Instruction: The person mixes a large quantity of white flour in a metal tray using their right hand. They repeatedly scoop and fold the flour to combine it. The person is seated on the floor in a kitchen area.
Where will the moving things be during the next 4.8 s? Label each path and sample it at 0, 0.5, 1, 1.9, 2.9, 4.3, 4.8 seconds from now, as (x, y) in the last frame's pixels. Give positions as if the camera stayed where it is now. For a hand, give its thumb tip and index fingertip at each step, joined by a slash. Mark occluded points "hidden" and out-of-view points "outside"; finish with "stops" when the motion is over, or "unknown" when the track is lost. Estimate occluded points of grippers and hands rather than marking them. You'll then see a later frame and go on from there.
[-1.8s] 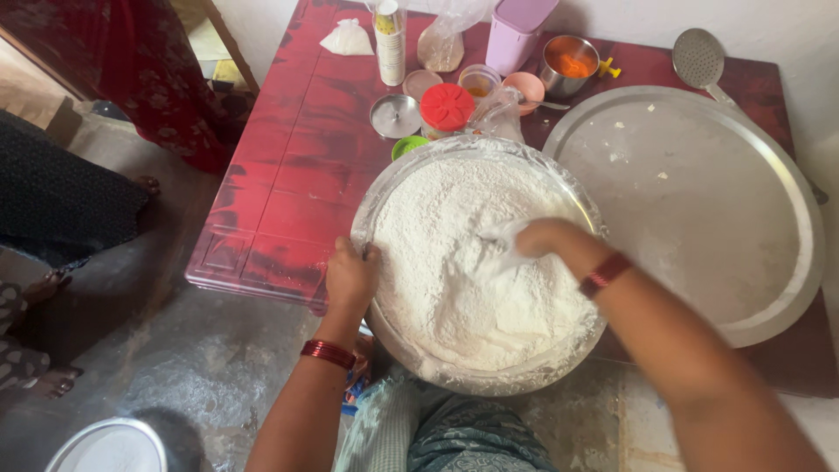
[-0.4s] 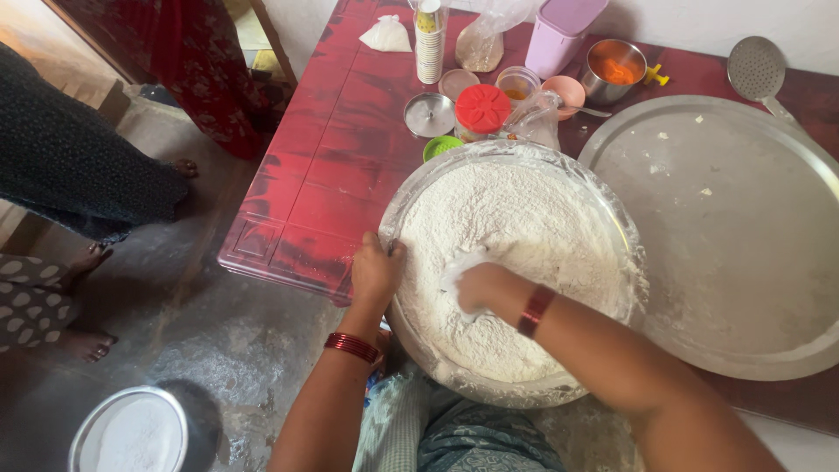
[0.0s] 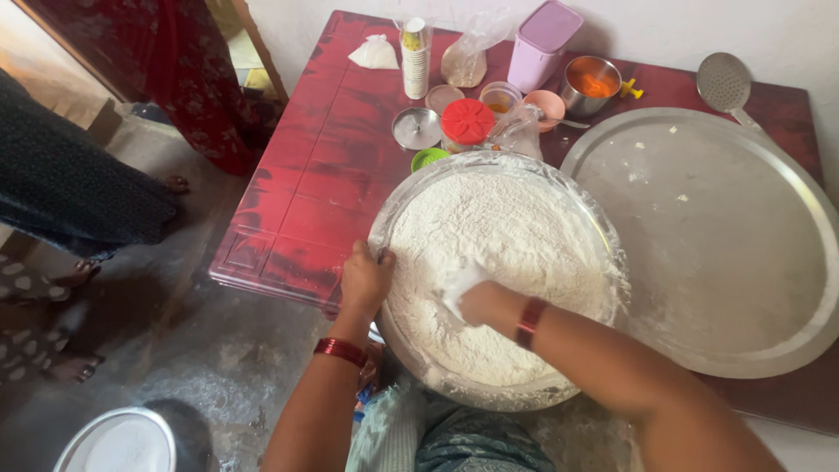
right hand: (462, 327)/(439, 301) (527, 268)/(512, 240) (514, 295)/(498, 270) (444, 291)/(434, 269) (442, 351)/(428, 327) (447, 269)/(439, 278) (547, 306)/(532, 260)

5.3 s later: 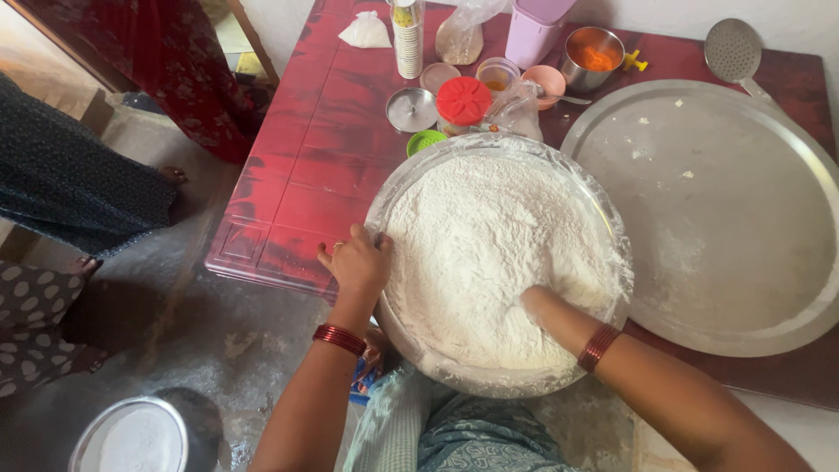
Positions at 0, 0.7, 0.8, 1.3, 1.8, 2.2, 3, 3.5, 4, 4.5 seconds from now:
large metal tray of flour: (497, 264) (497, 268) (497, 266) (496, 266) (494, 266) (506, 288) (491, 269) stops
right hand: (511, 289)/(512, 280) (468, 287)/(460, 253) (472, 310)/(458, 276) (553, 243)/(558, 213) (509, 225)/(512, 196) (488, 313)/(476, 279) (490, 243)/(498, 228) (499, 320)/(484, 292) (519, 217)/(522, 193) (500, 251)/(496, 228)

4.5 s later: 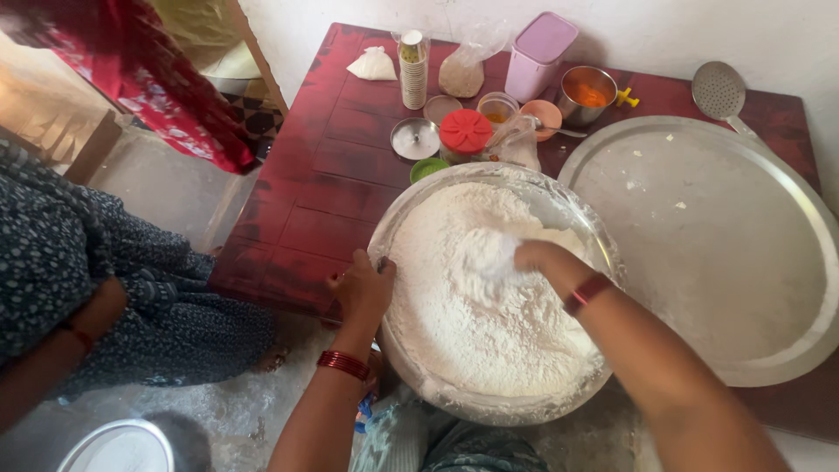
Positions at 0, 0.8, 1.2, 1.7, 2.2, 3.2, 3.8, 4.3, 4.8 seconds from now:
right hand: (507, 275)/(501, 253) (479, 360)/(474, 350) (500, 310)/(502, 304) (514, 293)/(518, 262) (554, 300)/(575, 294) (519, 314)/(520, 291) (411, 246)/(427, 227) (462, 316)/(454, 298) (503, 261)/(497, 248)

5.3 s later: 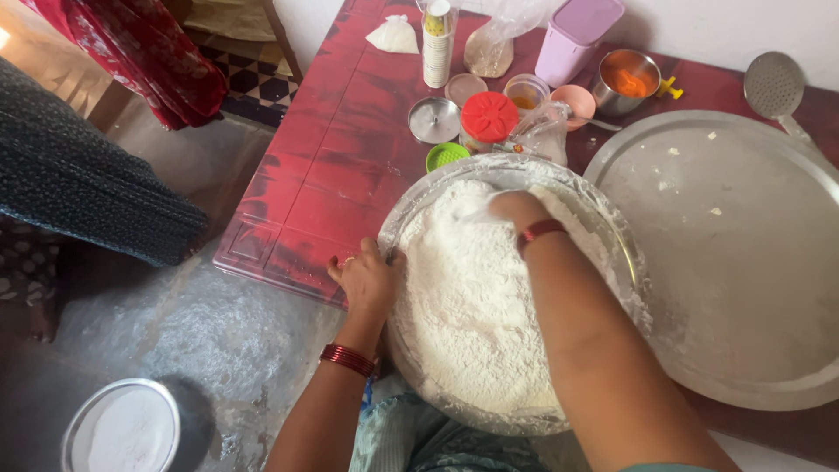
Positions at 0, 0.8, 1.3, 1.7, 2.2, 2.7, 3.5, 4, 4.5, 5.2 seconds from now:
left hand: (398, 256)/(376, 253) (398, 250)/(381, 253) (392, 243)/(382, 254) (399, 247)/(380, 249) (395, 245)/(377, 250) (395, 245)/(376, 253) (396, 243)/(379, 249) (395, 245)/(378, 251) (398, 239)/(386, 245) (401, 240)/(392, 246)
right hand: (483, 218)/(487, 210) (509, 260)/(509, 240) (409, 299)/(410, 279) (447, 275)/(454, 260) (486, 213)/(495, 197) (403, 282)/(406, 262) (529, 223)/(546, 210) (500, 256)/(514, 231) (503, 283)/(511, 224) (416, 376)/(414, 314)

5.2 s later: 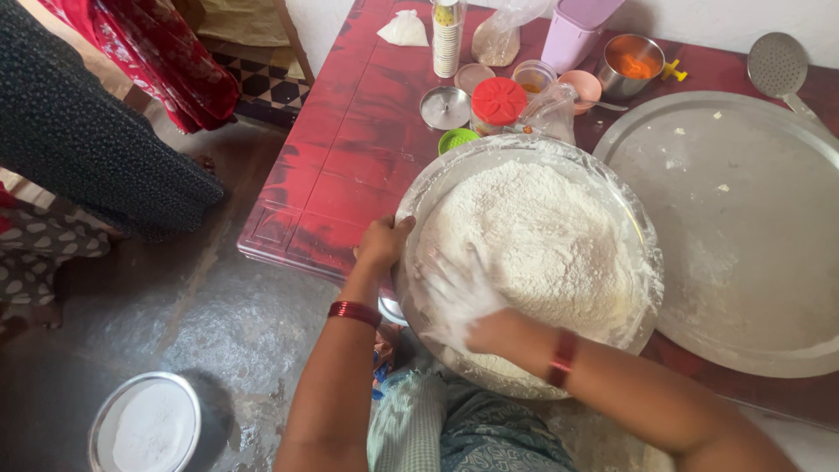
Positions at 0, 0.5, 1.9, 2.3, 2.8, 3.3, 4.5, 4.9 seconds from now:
right hand: (427, 343)/(424, 287) (467, 342)/(451, 315) (410, 288)/(403, 273) (459, 325)/(444, 315) (435, 341)/(426, 334) (491, 383)/(481, 377) (581, 245)/(585, 229) (517, 197)/(529, 197)

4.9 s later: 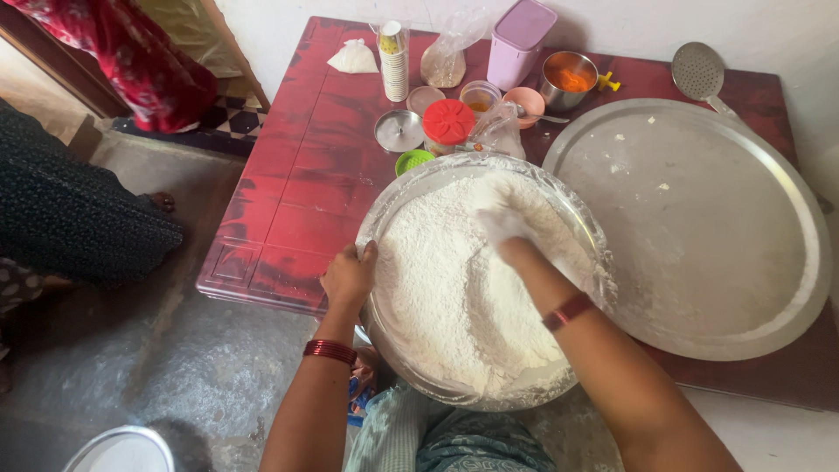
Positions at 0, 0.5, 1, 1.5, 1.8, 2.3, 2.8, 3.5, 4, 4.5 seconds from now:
left hand: (372, 244)/(362, 262) (372, 242)/(363, 262) (373, 244)/(360, 259) (371, 243)/(355, 251) (374, 237)/(357, 246) (374, 238)/(361, 245) (373, 234)/(360, 239) (371, 237)/(357, 242) (345, 228)/(357, 241) (294, 226)/(337, 231)
right hand: (482, 213)/(495, 212) (484, 334)/(462, 308) (526, 230)/(526, 236) (509, 242)/(501, 232) (511, 248)/(513, 233) (572, 274)/(569, 222) (462, 333)/(462, 308) (523, 202)/(549, 164) (421, 187)/(416, 142) (389, 317)/(350, 279)

